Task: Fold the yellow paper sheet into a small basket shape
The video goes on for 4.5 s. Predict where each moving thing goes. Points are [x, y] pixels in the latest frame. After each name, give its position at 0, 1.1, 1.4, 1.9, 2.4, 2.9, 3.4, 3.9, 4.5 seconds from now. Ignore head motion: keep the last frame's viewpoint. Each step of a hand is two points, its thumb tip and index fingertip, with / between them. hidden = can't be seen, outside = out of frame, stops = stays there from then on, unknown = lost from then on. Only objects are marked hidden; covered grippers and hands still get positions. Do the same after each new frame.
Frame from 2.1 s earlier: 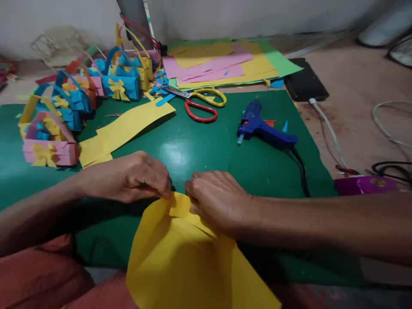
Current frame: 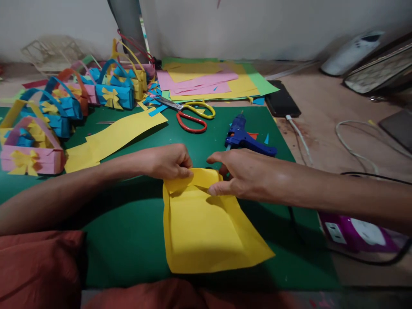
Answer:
creased yellow paper sheet: [206, 225] [207, 212] [210, 200] [207, 205] [215, 213] [217, 222] [215, 225] [214, 222] [203, 223]
left hand: [190, 176]/[181, 183] [194, 181]/[194, 169] [189, 180]/[190, 179] [187, 189]/[188, 184] [188, 191]/[188, 189] [187, 195]/[185, 190] [185, 195]/[184, 190] [188, 182]/[189, 181] [183, 174]/[180, 176]
right hand: [210, 188]/[208, 162] [225, 173]/[223, 179] [224, 171]/[224, 175] [223, 166]/[223, 173] [210, 165]/[216, 168] [209, 175]/[213, 174] [211, 180]/[213, 178] [218, 177]/[216, 178] [218, 176]/[217, 178]

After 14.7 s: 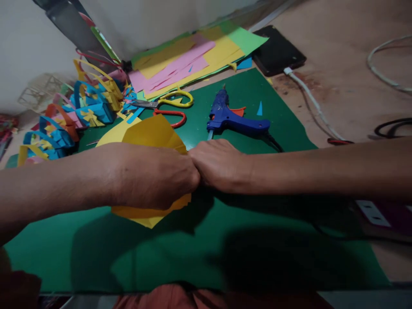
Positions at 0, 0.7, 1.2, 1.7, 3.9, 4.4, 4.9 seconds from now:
creased yellow paper sheet: [152, 155] [154, 156] [167, 147] [172, 144] [182, 145] [182, 144] [186, 146]

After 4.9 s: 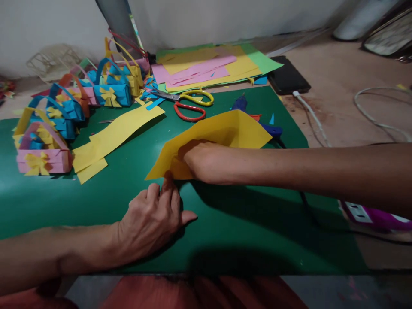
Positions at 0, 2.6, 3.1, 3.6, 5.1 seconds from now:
left hand: [194, 211]/[173, 188] [168, 168]/[162, 176] [204, 222]/[195, 191] [219, 225]/[200, 183] [222, 208]/[218, 173]

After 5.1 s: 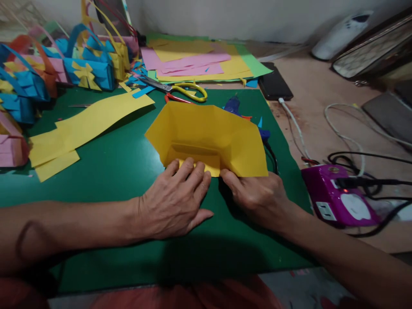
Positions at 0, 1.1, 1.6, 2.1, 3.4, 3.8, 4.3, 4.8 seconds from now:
creased yellow paper sheet: [206, 142] [204, 139] [209, 146] [208, 151] [211, 143] [213, 132] [207, 131] [210, 133]
left hand: [211, 209]/[209, 172] [213, 204]/[213, 164] [215, 202]/[211, 180] [221, 215]/[211, 180] [216, 229]/[207, 179] [224, 244]/[202, 187] [219, 243]/[205, 198] [213, 242]/[201, 197]
right hand: [233, 174]/[225, 177] [231, 175]/[228, 182] [246, 182]/[232, 184] [247, 183]/[233, 184] [210, 209]/[196, 198] [191, 153]/[187, 155] [190, 157]/[185, 154] [183, 156]/[184, 158]

